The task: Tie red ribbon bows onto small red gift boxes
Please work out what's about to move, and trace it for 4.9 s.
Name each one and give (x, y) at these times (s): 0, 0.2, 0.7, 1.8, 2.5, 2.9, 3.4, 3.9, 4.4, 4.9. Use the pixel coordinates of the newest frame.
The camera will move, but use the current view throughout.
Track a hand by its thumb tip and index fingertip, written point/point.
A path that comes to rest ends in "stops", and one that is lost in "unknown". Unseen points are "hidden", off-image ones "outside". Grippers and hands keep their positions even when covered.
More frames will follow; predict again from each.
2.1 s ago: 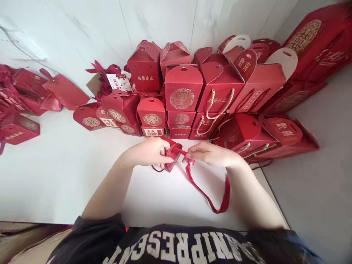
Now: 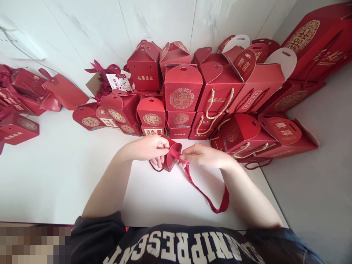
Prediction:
small red gift box with cord handle: (171, 156) (166, 155) (163, 154) (162, 157) (164, 155) (163, 156) (159, 167) stops
red satin ribbon: (206, 197) (198, 188) (178, 163) (181, 167) (149, 141) (157, 148) (166, 151) (162, 143) (167, 143) (169, 143)
left hand: (171, 155)/(168, 156) (169, 142)/(164, 148) (159, 152)/(155, 149) (157, 143)/(153, 147) (100, 112)/(101, 122) (75, 119)/(84, 128) (146, 128)/(144, 125) (174, 128)/(174, 130) (182, 129)/(171, 116) (183, 127)/(175, 118)
right hand: (180, 157)/(184, 168) (182, 140)/(182, 145) (171, 130)/(175, 128) (159, 144)/(158, 144) (183, 154)/(182, 160) (201, 141)/(201, 138) (191, 115)/(201, 91) (170, 133)/(179, 116) (181, 122)/(185, 119) (181, 123)/(183, 126)

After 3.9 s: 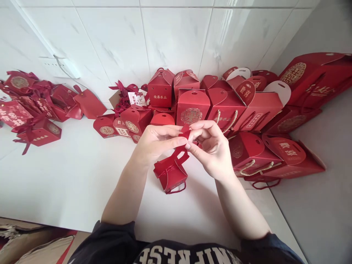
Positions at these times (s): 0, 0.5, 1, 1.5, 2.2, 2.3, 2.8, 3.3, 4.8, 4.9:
small red gift box with cord handle: (171, 175) (171, 175) (171, 175) (171, 175) (171, 175) (171, 175) (176, 178) (179, 179) (181, 175) (182, 173)
red satin ribbon: (177, 153) (181, 153) (182, 154) (184, 150) (189, 143) (189, 142) (189, 143) (179, 145) (191, 142) (191, 143)
left hand: (188, 140)/(187, 142) (194, 142)/(185, 131) (195, 141)/(188, 132) (195, 138)/(196, 138) (193, 155)/(192, 153) (188, 165)/(188, 160) (179, 183)/(179, 167) (179, 184)/(184, 173) (181, 171)/(183, 169) (182, 173)/(183, 171)
right hand: (185, 145)/(193, 131) (194, 136)/(197, 134) (193, 137)/(194, 139) (199, 134)/(199, 136) (198, 128)/(199, 130) (202, 124)/(204, 128) (201, 122)/(203, 129) (180, 123)/(186, 131) (204, 113)/(209, 125) (202, 115)/(209, 127)

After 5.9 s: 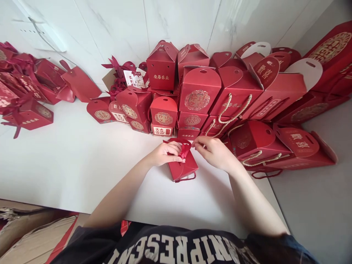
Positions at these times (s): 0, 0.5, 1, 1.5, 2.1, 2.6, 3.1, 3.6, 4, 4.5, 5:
red satin ribbon: (185, 149) (183, 150) (192, 157) (185, 150) (169, 150) (181, 155) (180, 158) (180, 159) (180, 160) (181, 163) (180, 165)
left hand: (184, 162)/(184, 163) (184, 162)/(182, 165) (184, 162)/(183, 164) (187, 158)/(185, 164) (188, 155)/(184, 167) (185, 155)/(185, 166) (183, 152)/(183, 164) (181, 154)/(182, 164) (181, 154)/(183, 164) (183, 167)/(182, 166) (181, 157)/(183, 159)
right hand: (197, 144)/(195, 149) (192, 151)/(189, 151) (202, 151)/(203, 151) (184, 136)/(180, 135) (184, 132)/(174, 135) (189, 160)/(195, 157) (192, 169)/(194, 177) (189, 185)/(190, 189) (188, 183)/(186, 186) (193, 155)/(190, 152) (188, 155)/(182, 155)

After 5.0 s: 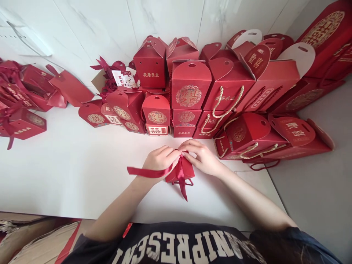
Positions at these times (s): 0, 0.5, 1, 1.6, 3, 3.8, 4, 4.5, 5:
left hand: (177, 156)/(179, 158) (174, 159)/(180, 157) (174, 160)/(181, 158) (177, 161)/(182, 160) (168, 167)/(161, 177) (158, 170)/(156, 178) (158, 170)/(156, 178) (156, 163)/(157, 160) (172, 168)/(160, 176)
right hand: (184, 154)/(178, 154) (187, 154)/(182, 153) (185, 156)/(184, 155) (208, 139)/(198, 136) (183, 160)/(189, 163) (192, 159)/(199, 163) (191, 159)/(198, 163) (190, 160)/(194, 163) (186, 164)/(193, 167)

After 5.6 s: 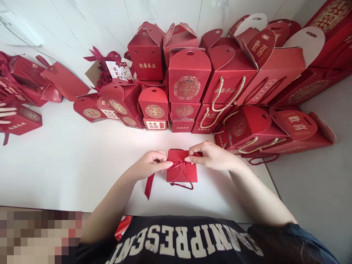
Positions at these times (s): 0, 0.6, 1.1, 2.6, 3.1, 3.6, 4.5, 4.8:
small red gift box with cord handle: (181, 166) (175, 150) (176, 149) (170, 150) (169, 153) stops
red satin ribbon: (178, 164) (175, 146) (174, 147) (169, 147) (168, 147) (167, 147) (163, 155) (168, 150)
left hand: (172, 163)/(159, 170) (171, 145)/(162, 155) (170, 151)/(164, 157) (153, 151)/(154, 157) (166, 145)/(168, 150) (168, 149)/(168, 150) (170, 149)/(167, 154) (170, 148)/(170, 149)
right hand: (185, 159)/(194, 164) (184, 144)/(192, 155) (182, 141)/(186, 145) (183, 141)/(192, 146) (181, 142)/(190, 147) (183, 143)/(188, 149) (172, 151)/(163, 151) (173, 144)/(173, 146)

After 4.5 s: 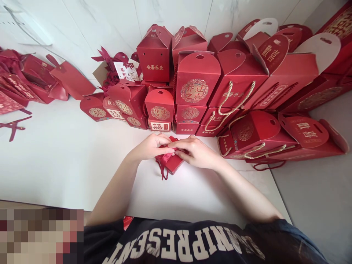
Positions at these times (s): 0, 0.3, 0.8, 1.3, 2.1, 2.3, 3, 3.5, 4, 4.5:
red satin ribbon: (167, 156) (173, 152) (174, 151) (170, 153) (170, 154) (171, 153) (173, 150) stops
left hand: (175, 151)/(172, 156) (174, 149)/(175, 150) (174, 151)/(169, 149) (173, 151)/(170, 149) (172, 149)/(169, 149) (175, 150)/(169, 149) (169, 147)/(171, 151) (171, 149)/(172, 154) (165, 149)/(165, 145) (165, 150)/(165, 154)
right hand: (177, 153)/(168, 153) (178, 146)/(178, 148) (181, 141)/(182, 145) (175, 147)/(175, 147) (179, 152)/(174, 155) (179, 151)/(174, 154) (179, 149)/(177, 150) (175, 149)/(172, 149) (175, 149)/(175, 150) (176, 148)/(180, 150)

